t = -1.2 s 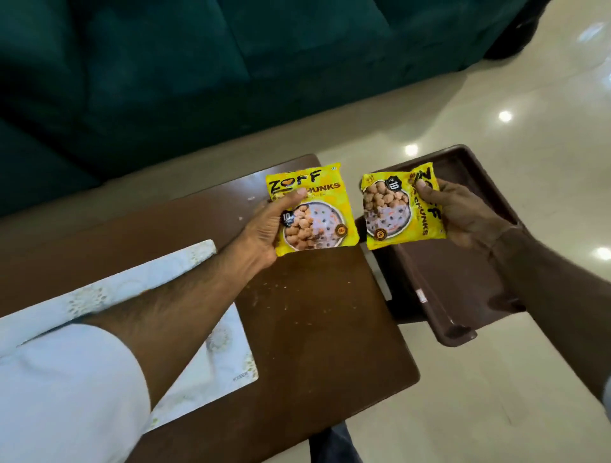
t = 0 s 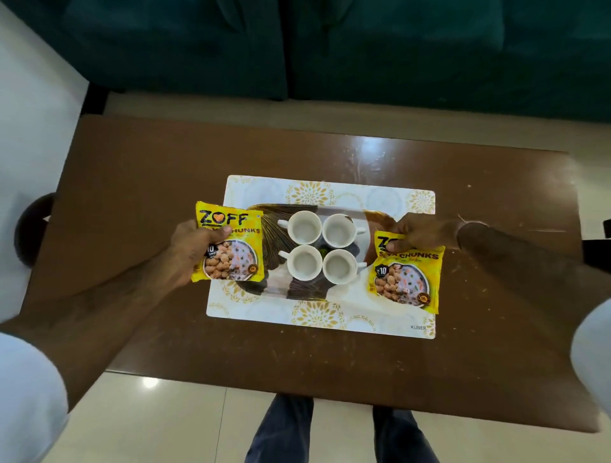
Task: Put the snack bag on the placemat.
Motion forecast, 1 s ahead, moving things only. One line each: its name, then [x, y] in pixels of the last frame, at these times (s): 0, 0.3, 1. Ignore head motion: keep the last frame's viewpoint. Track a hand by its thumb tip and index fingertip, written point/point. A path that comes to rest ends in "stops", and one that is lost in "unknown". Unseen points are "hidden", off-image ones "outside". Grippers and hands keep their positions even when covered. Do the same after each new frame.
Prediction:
yellow Zoff soya chunks bag: [230, 243] [247, 254] [259, 252]
yellow Zoff soya chunks bag: [408, 271] [397, 270] [388, 261]
left hand: [233, 230]/[228, 228] [251, 244]/[246, 238] [264, 245]/[228, 217]
right hand: [386, 248]/[388, 251] [377, 246]/[380, 242] [371, 234]/[406, 208]

